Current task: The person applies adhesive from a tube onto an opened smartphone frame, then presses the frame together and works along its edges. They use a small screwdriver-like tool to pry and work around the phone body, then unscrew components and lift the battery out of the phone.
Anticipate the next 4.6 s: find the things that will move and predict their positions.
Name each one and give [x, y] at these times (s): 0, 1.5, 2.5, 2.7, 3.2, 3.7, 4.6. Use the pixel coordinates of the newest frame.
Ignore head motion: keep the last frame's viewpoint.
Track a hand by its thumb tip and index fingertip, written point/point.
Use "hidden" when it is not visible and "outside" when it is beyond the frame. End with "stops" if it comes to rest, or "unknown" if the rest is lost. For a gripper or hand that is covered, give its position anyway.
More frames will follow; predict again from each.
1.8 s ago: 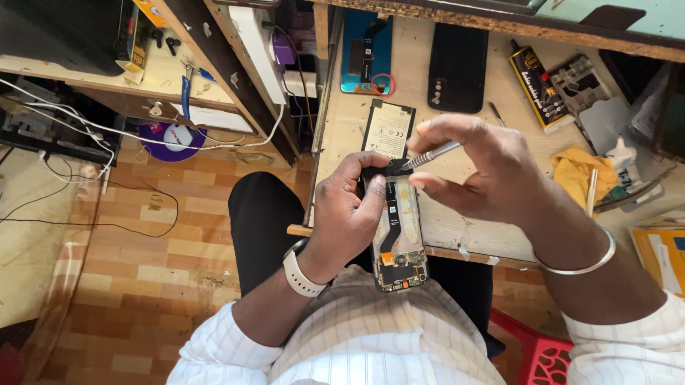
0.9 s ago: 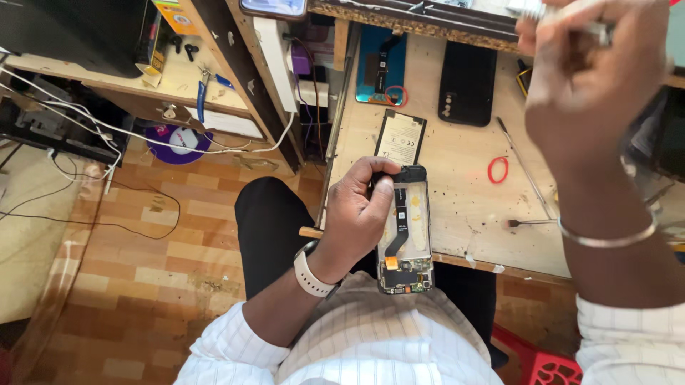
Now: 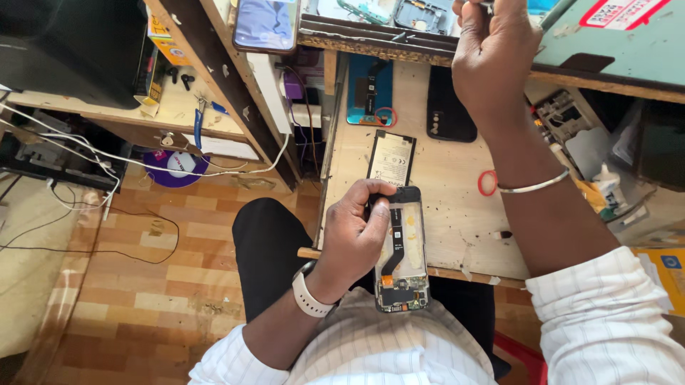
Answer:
opened smartphone frame: [401, 249] [413, 247] [410, 247] [409, 248] [409, 266] [417, 280] [414, 260]
small silver screwdriver: [484, 5] [456, 168] [453, 170] [451, 170] [450, 188] [462, 207] [463, 188]
left hand: [384, 204]/[392, 193] [392, 200]/[391, 185] [390, 201]/[394, 192] [400, 205]/[403, 197] [407, 218]/[403, 214] [416, 233]/[412, 231] [405, 219]/[401, 202]
right hand: [469, 1]/outside [462, 163]/[474, 153] [462, 164]/[475, 153] [460, 166]/[474, 152] [458, 182]/[470, 173] [469, 204]/[479, 192] [459, 195]/[471, 172]

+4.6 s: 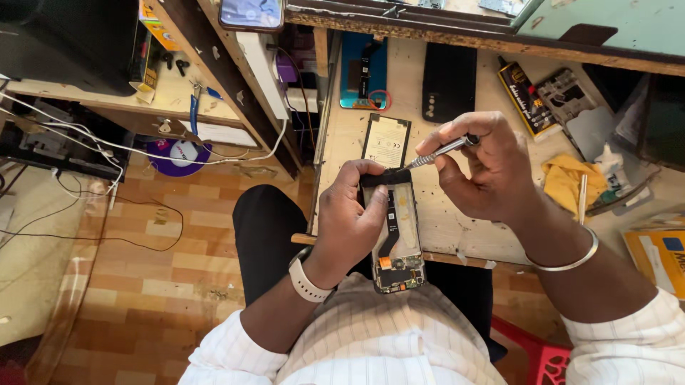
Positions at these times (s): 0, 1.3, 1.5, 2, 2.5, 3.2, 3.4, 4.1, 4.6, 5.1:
opened smartphone frame: [393, 230] [404, 271] [404, 269] [405, 267] [398, 274] [396, 268] [390, 262] [356, 265] [353, 261] [369, 260]
small silver screwdriver: [441, 151] [443, 200] [445, 201] [442, 168] [436, 189] [437, 181] [477, 157] outside outside [439, 142]
left hand: [383, 187]/[380, 170] [390, 222]/[387, 203] [391, 221]/[389, 202] [391, 220]/[389, 201] [373, 216]/[375, 186] [371, 207]/[387, 208] [369, 202]/[384, 202] [340, 204]/[344, 195] [340, 200]/[344, 191] [355, 204]/[365, 198]
right hand: [438, 159]/[448, 132] [421, 213]/[438, 178] [434, 214]/[439, 182] [436, 186]/[426, 171] [405, 199]/[401, 204] [415, 194]/[413, 196] [463, 145]/[448, 158] outside outside [443, 137]/[462, 111]

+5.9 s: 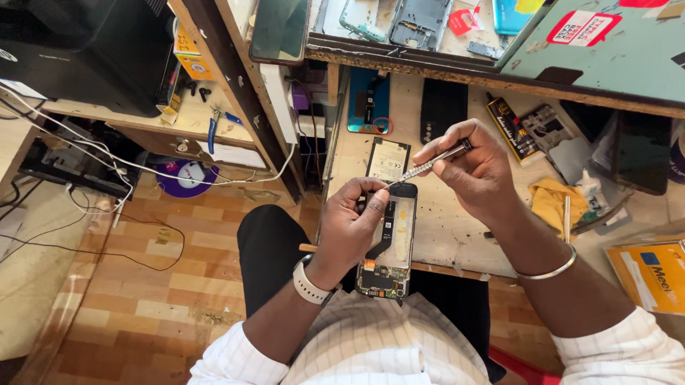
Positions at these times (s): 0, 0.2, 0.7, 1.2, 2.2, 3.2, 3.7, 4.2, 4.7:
opened smartphone frame: [389, 240] [386, 238] [387, 241] [389, 248] [390, 232] [388, 247] [394, 259] [402, 254] [396, 254]
small silver screwdriver: [428, 165] [426, 165] [427, 166] [433, 175] [426, 159] [400, 173] [406, 182] [408, 177] [404, 176]
left hand: [385, 195]/[388, 190] [383, 193]/[384, 191] [385, 194]/[384, 192] [389, 202]/[389, 201] [379, 188]/[376, 169] [379, 195]/[379, 179] [385, 209]/[386, 192] [393, 200]/[393, 186] [389, 203]/[390, 189]
right hand: [436, 162]/[444, 142] [434, 161]/[444, 142] [434, 164]/[442, 147] [437, 172]/[444, 156] [427, 161]/[439, 133] [396, 187]/[403, 158] [386, 199]/[392, 161] [405, 190]/[396, 156] [401, 195]/[397, 159]

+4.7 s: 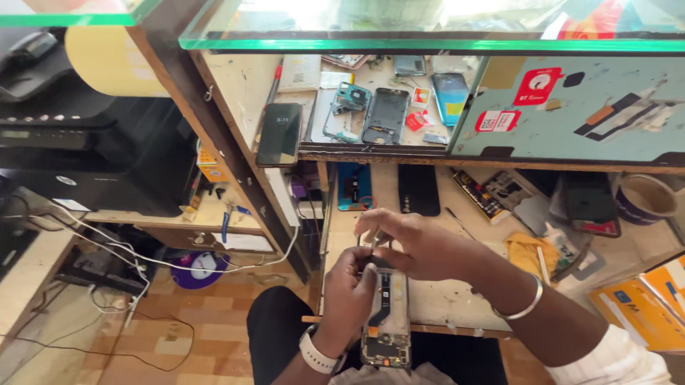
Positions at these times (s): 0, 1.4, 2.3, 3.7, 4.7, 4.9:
opened smartphone frame: [385, 310] [366, 296] [378, 279] [374, 276] [379, 292] [383, 297]
small silver screwdriver: [377, 238] [357, 121] [410, 206] [393, 215] [376, 223] [381, 225]
left hand: [373, 264]/[373, 252] [358, 256]/[363, 252] [364, 252]/[354, 231] [362, 249]/[353, 228] [367, 259]/[365, 243] [371, 262]/[369, 246]
right hand: [377, 254]/[368, 225] [360, 111]/[359, 105] [412, 200]/[415, 187] [394, 214]/[396, 202] [374, 233]/[363, 202] [380, 238]/[369, 205]

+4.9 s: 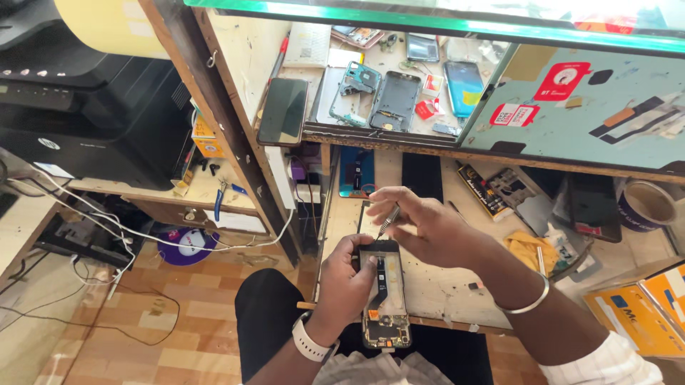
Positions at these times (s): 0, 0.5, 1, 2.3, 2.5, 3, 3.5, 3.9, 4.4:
opened smartphone frame: [383, 294] [388, 297] [385, 291] [365, 280] [372, 279] [374, 289] [377, 292] [379, 279] [375, 275]
small silver screwdriver: [389, 220] [396, 223] [399, 208] [399, 193] [402, 207] [397, 224] [403, 230] [402, 220] [383, 218]
left hand: [373, 257]/[372, 240] [377, 259]/[375, 242] [373, 255]/[371, 237] [352, 245]/[358, 239] [362, 247]/[363, 240] [366, 248]/[366, 249] [373, 256]/[370, 255] [368, 251]/[354, 223] [368, 247]/[351, 217]
right hand: [386, 233]/[378, 199] [387, 236]/[387, 201] [396, 214]/[399, 192] [412, 181]/[409, 170] [412, 194]/[409, 184] [401, 214]/[402, 204] [407, 223]/[406, 216] [408, 219]/[413, 194] [387, 221]/[388, 198]

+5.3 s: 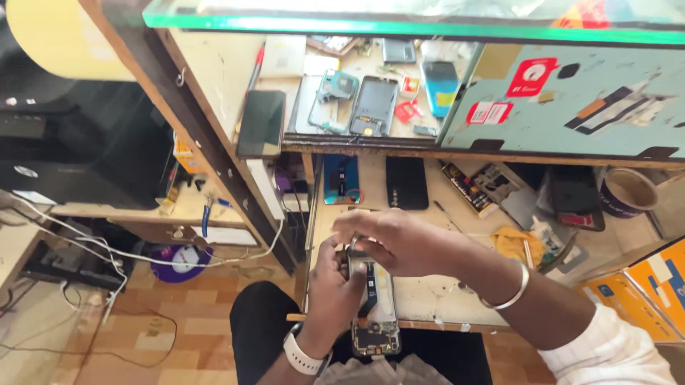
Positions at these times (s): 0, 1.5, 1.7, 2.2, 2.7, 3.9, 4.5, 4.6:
opened smartphone frame: [372, 302] [366, 307] [366, 309] [370, 306] [368, 310] [351, 258] [346, 264] [347, 263]
small silver screwdriver: [352, 244] [349, 243] [347, 244] [351, 240] [375, 240] [383, 226] [371, 232] [370, 230]
left hand: [360, 263]/[344, 233] [355, 268]/[346, 238] [354, 271]/[342, 240] [360, 268]/[348, 238] [367, 268]/[345, 232] [362, 262]/[356, 239] [349, 255]/[339, 241] [348, 254]/[339, 240]
right hand: [352, 253]/[344, 226] [344, 255]/[333, 223] [343, 257]/[332, 224] [349, 251]/[339, 211] [361, 271]/[358, 254] [358, 241]/[356, 233] [352, 249]/[351, 240] [351, 247]/[349, 238]

